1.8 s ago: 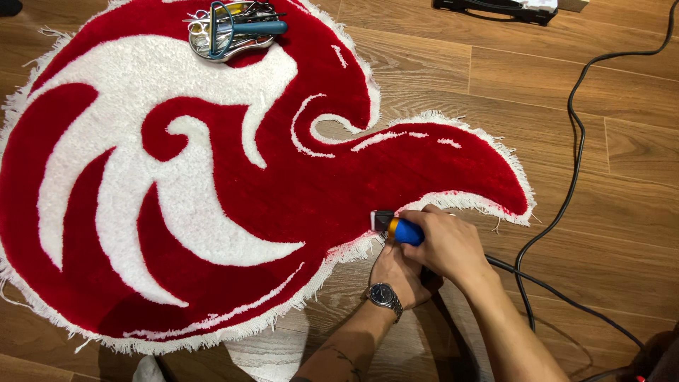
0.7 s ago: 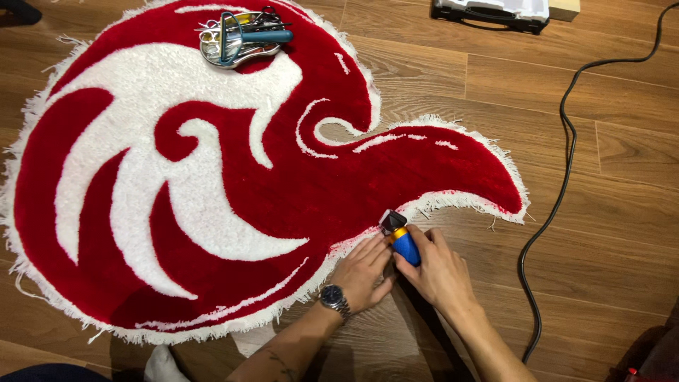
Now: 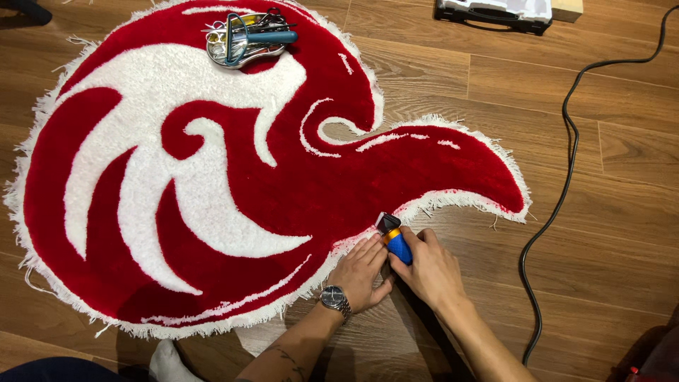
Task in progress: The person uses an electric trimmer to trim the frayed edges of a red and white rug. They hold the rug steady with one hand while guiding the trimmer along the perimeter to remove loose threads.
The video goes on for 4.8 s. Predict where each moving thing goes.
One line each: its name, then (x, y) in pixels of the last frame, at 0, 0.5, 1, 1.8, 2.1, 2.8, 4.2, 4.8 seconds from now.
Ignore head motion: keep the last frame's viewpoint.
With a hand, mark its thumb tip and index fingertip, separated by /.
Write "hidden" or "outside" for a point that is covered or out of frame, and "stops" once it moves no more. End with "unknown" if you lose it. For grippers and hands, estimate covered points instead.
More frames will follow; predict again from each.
blue corded electric trimmer: (398, 244) (396, 244) (400, 244) (400, 244) (403, 244) (402, 242) (381, 251) (375, 236)
left hand: (389, 283)/(387, 251) (389, 283)/(387, 253) (391, 281)/(388, 250) (394, 280)/(389, 251) (394, 277)/(390, 247) (395, 278)/(389, 247) (366, 310)/(354, 271) (360, 322)/(341, 280)
right hand: (391, 259)/(402, 230) (390, 259)/(399, 230) (394, 261)/(401, 230) (396, 259)/(399, 228) (401, 257)/(402, 224) (397, 255)/(402, 224) (378, 267)/(375, 235) (378, 252)/(363, 221)

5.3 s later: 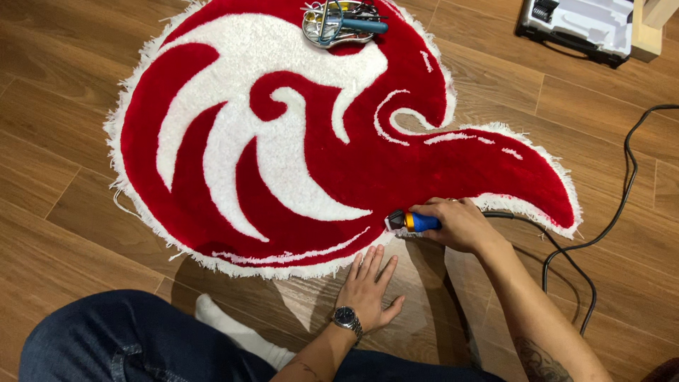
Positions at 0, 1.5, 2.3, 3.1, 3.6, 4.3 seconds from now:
blue corded electric trimmer: (421, 222) (418, 225) (415, 229) (410, 235) (411, 235) (408, 241)
right hand: (426, 234)/(411, 209) (421, 238)/(408, 210) (417, 243)/(406, 214) (412, 249)/(400, 221) (411, 250)/(402, 221) (407, 256)/(400, 230)

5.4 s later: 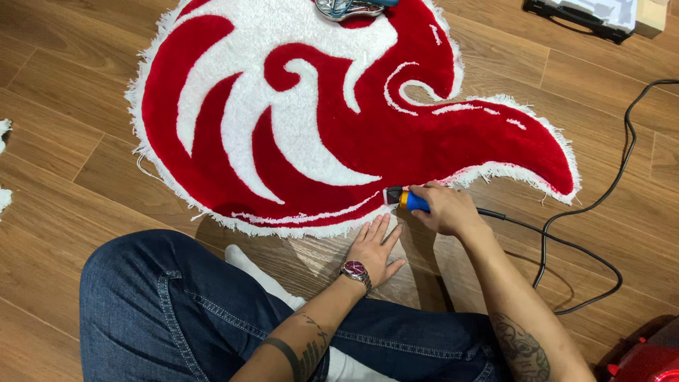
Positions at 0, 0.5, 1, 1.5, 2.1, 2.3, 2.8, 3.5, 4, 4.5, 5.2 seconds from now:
right hand: (415, 214)/(410, 190) (413, 216)/(407, 192) (407, 217)/(402, 193) (407, 219)/(401, 195) (416, 224)/(413, 196) (420, 227)/(414, 199) (418, 225)/(407, 199) (424, 216)/(414, 191) (422, 217)/(411, 193) (419, 218)/(410, 194) (416, 221)/(404, 198)

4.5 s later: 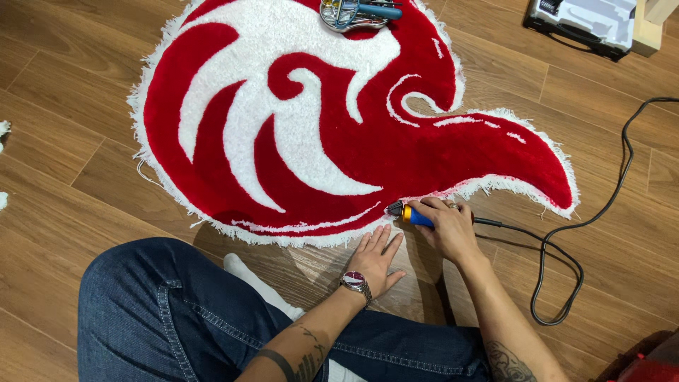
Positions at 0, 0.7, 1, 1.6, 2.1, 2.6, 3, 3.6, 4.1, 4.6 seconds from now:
blue corded electric trimmer: (419, 216) (414, 218) (412, 220) (416, 221) (412, 223) (409, 225) (415, 223) (409, 225) (406, 226) (417, 220)
right hand: (420, 229)/(411, 205) (417, 232)/(405, 208) (413, 233)/(403, 210) (416, 234)/(408, 209) (412, 236)/(404, 211) (409, 237)/(401, 213) (414, 236)/(406, 211) (409, 238)/(402, 213) (406, 239)/(398, 215) (414, 235)/(408, 208)

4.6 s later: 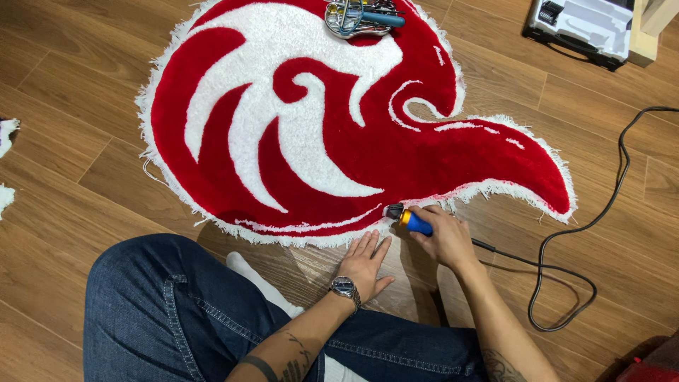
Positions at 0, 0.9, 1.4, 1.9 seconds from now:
blue corded electric trimmer: (417, 222) (408, 227) stops
right hand: (414, 237)/(409, 210) (407, 239)/(402, 214) stops

